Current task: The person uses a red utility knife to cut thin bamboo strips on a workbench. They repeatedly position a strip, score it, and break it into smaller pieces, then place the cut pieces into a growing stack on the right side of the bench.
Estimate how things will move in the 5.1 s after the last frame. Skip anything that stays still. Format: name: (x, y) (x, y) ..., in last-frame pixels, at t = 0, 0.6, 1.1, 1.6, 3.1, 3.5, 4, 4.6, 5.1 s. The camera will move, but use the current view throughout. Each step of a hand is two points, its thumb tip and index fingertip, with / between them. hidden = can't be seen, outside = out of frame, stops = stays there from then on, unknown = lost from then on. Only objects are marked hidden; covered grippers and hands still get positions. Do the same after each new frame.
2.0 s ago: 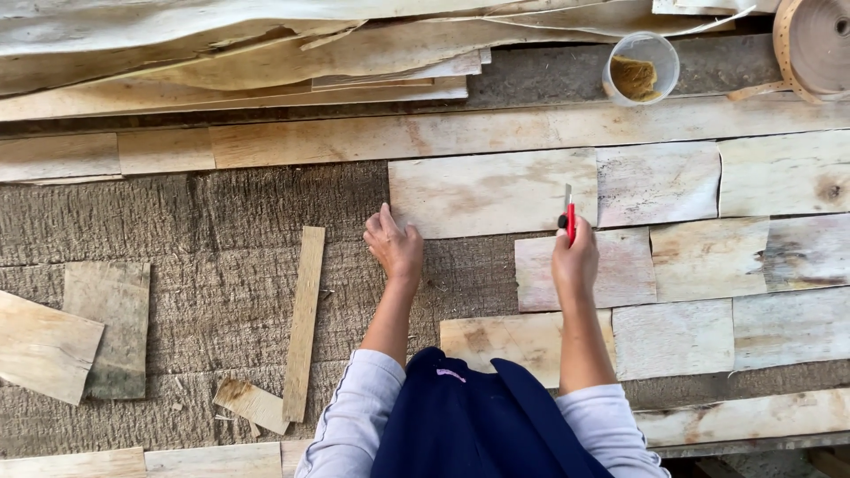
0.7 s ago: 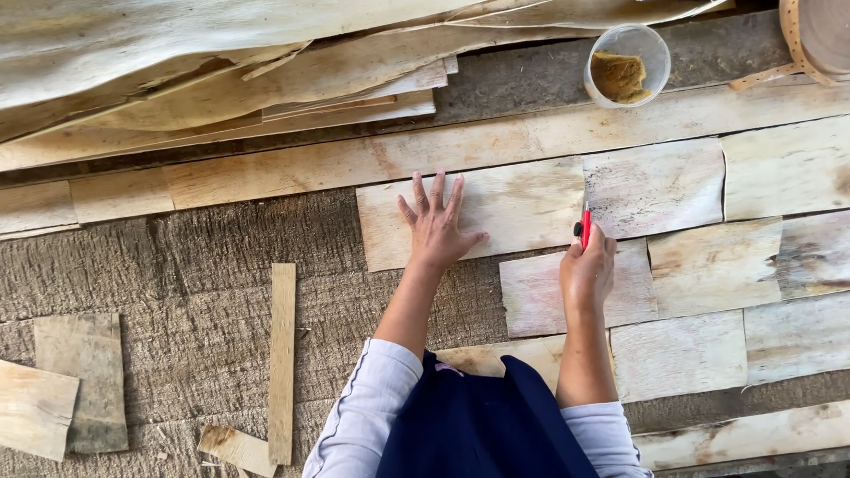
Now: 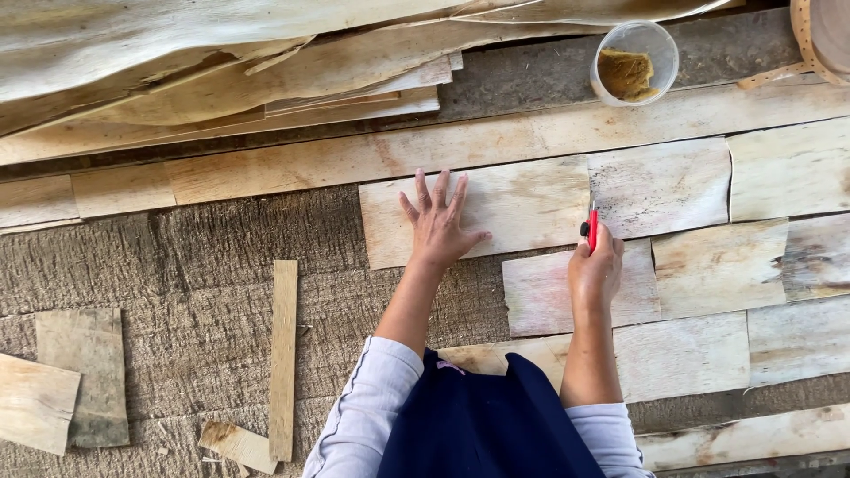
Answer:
red utility knife: (592, 228) (591, 229) (563, 233) (553, 233) (325, 398) (242, 403) (182, 402) (155, 390) (231, 376)
narrow wooden straightedge strip: (283, 361) (283, 361) (283, 361) (283, 361) (245, 359) (137, 414) stops
gray-green stained veneer piece: (85, 376) (85, 376) (85, 376) (85, 376) (85, 376) (85, 376) (70, 372) (83, 352) (126, 349)
left hand: (487, 237)/(464, 177) (486, 244)/(475, 175) (422, 230)/(374, 207) (424, 232)/(379, 204) (278, 369)/(275, 360) (180, 393)/(182, 383) (99, 427)/(82, 447) (135, 427)/(138, 412) (109, 383)/(118, 371)
right hand: (585, 245)/(595, 227) (584, 244)/(593, 228) (557, 251)/(563, 231) (548, 253)/(557, 233) (317, 420)/(325, 402) (231, 417)/(238, 402) (179, 419)/(189, 400) (139, 393)/(142, 375) (208, 377)/(226, 363)

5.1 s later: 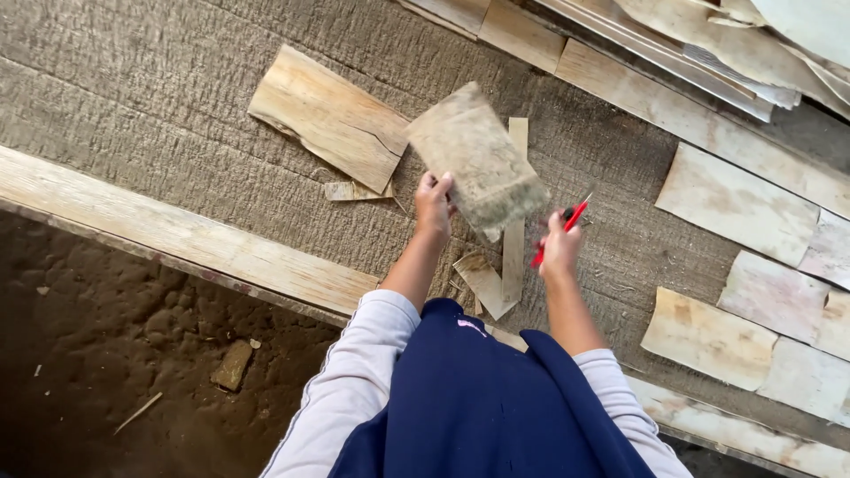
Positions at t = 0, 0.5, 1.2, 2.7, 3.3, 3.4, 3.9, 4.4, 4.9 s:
red utility knife: (570, 222) (555, 234) (583, 236) (562, 238) (558, 263) (563, 261) stops
narrow wooden straightedge strip: (514, 226) (544, 208) (590, 208) (577, 206) (581, 215) (587, 214) (581, 203) stops
gray-green stained veneer piece: (477, 159) (456, 160) (518, 191) (507, 200) (515, 199) stops
left hand: (449, 178)/(444, 174) (452, 194)/(441, 198) (507, 228)/(509, 224) (521, 230)/(500, 241) (529, 225)/(537, 204) (533, 226)/(546, 200) (557, 220)/(563, 188) (560, 220)/(566, 187) (558, 229)/(566, 188)
right hand: (554, 213)/(556, 212) (540, 252)/(545, 247) (557, 241)/(579, 238) (546, 239)/(571, 229) (548, 277)/(572, 257) (557, 277)/(578, 256) (559, 267)/(578, 246) stops

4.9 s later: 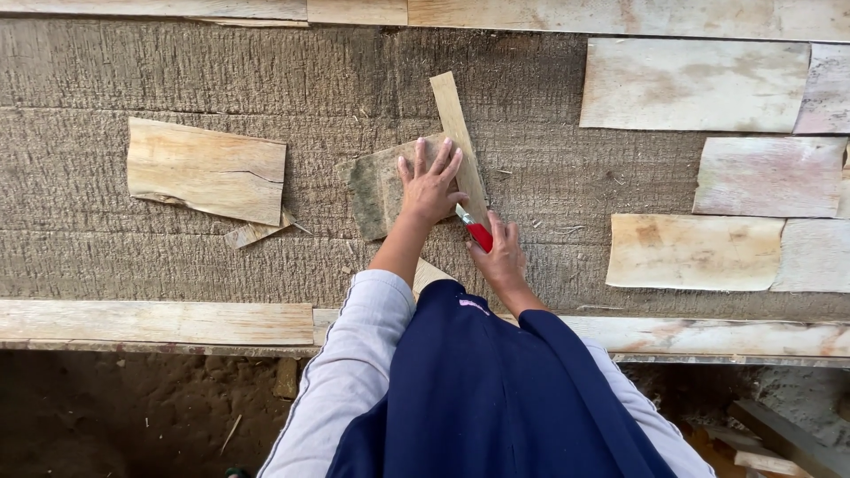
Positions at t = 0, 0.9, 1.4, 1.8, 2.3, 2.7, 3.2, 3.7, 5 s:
red utility knife: (478, 234) (480, 153) (475, 157) (478, 170) (486, 196) (490, 215) (493, 237) (477, 155) (486, 197)
left hand: (467, 200)/(461, 154) (471, 217)/(460, 153) (469, 215)/(459, 156) (470, 214)/(460, 153) (468, 216)/(459, 152) (464, 211)/(459, 151) (469, 214)/(458, 152) stops
right hand: (469, 245)/(491, 212) (470, 170)/(481, 148) (468, 178)/(478, 166) (475, 195)/(484, 185) (484, 218)/(493, 209) (491, 235)/(496, 228) (496, 260)/(500, 250) (470, 173)/(482, 166) (489, 219)/(494, 211)

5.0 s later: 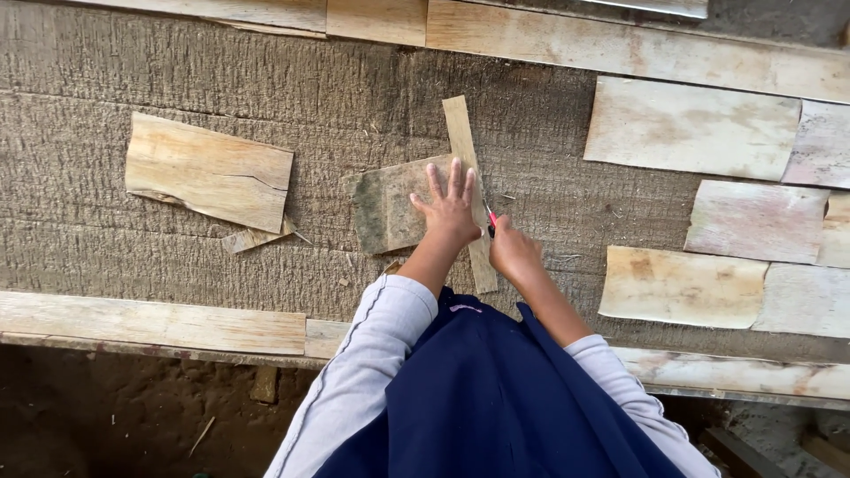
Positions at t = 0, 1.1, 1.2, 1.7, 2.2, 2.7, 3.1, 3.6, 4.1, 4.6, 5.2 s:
red utility knife: (493, 220) (506, 247) (510, 216) (487, 174) (490, 210) (496, 252) (507, 243) (484, 167) (492, 218) (510, 267) (525, 239)
narrow wooden straightedge strip: (471, 195) (473, 197) (473, 197) (470, 196) (471, 195) (472, 197) (472, 195) (471, 196) (471, 194) (474, 198) (503, 172)
left hand: (480, 235)/(470, 174) (477, 235)/(471, 175) (480, 234)/(471, 175) (480, 234)/(470, 176) (481, 235)/(470, 175) (475, 232)/(470, 175) (479, 235)/(470, 175) (479, 233)/(470, 175) (481, 234)/(471, 175) (480, 235)/(472, 176) (442, 195)/(442, 159)
right hand: (494, 243)/(499, 234) (503, 267)/(512, 259) (498, 237)/(512, 233) (478, 194)/(491, 183) (487, 233)/(495, 224) (501, 277)/(501, 269) (501, 265)/(512, 258) (479, 188)/(490, 178) (492, 242)/(496, 232) (513, 285)/(518, 269) (507, 248)/(511, 243)

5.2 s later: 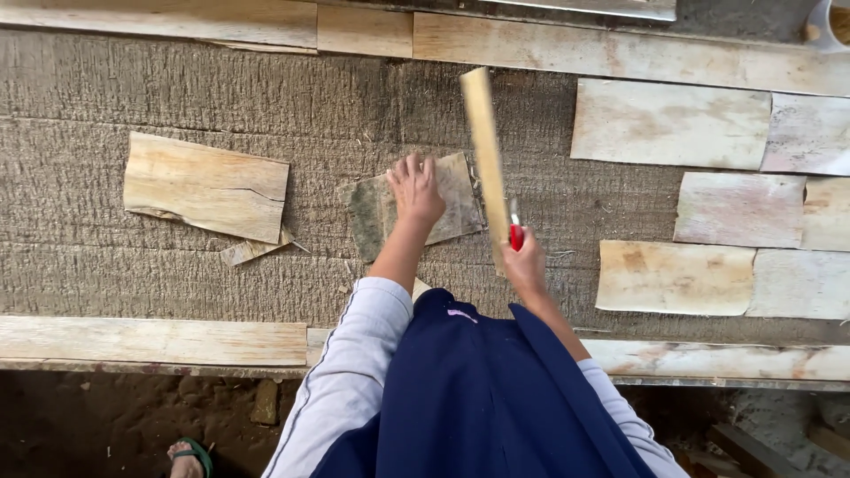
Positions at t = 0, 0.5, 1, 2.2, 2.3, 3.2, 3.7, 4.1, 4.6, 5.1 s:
red utility knife: (515, 235) (505, 238) (541, 242) (485, 271) (484, 270) (483, 271) (504, 269) (503, 255) (495, 252) (503, 180)
narrow wooden straightedge strip: (490, 171) (513, 172) (557, 186) (481, 203) stops
gray-green stained veneer piece: (416, 206) (412, 196) (433, 171) (442, 201) (443, 200) (440, 200) stops
left hand: (432, 197)/(430, 162) (435, 177)/(435, 160) (398, 190)/(380, 189) (476, 226)/(478, 188) (478, 226)/(479, 186) (474, 227)/(476, 186) (452, 235)/(464, 216) (482, 233)/(479, 190) (475, 236)/(478, 184) (473, 240)/(474, 186)
right hand: (498, 245)/(502, 240) (507, 256)/(513, 239) (520, 254)/(529, 244) (478, 278)/(500, 243) (477, 277)/(500, 241) (475, 276)/(498, 241) (491, 266)/(509, 251) (489, 257)/(504, 246) (477, 253)/(494, 244) (490, 194)/(502, 195)

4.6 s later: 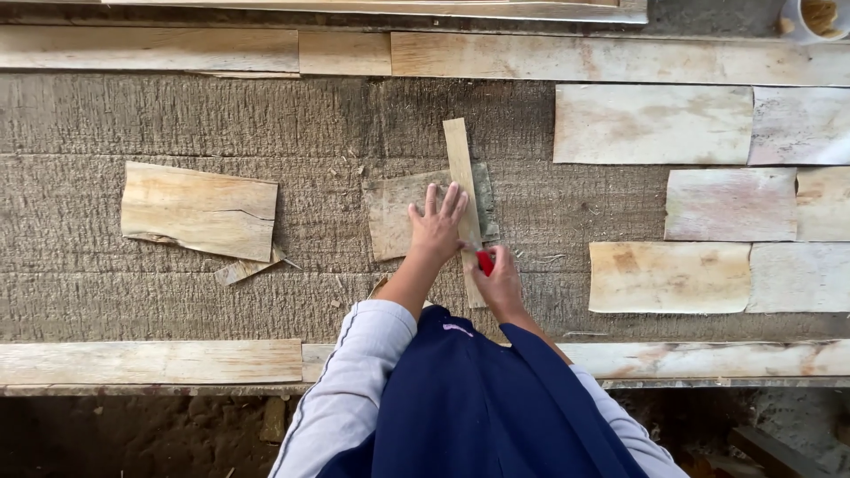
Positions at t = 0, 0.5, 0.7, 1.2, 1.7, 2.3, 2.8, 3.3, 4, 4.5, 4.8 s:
red utility knife: (485, 262) (489, 190) (479, 187) (476, 187) (481, 221) (486, 251) (485, 186) (482, 186) (476, 186) (482, 228) (487, 240)
right hand: (466, 263)/(483, 253) (476, 205)/(489, 205) (467, 201)/(485, 194) (472, 213)/(485, 193) (480, 242)/(485, 230) (484, 270)/(490, 261) (484, 204)/(488, 197) (476, 205)/(487, 192) (471, 210)/(482, 199) (480, 251)/(487, 238) (484, 260)/(492, 251)

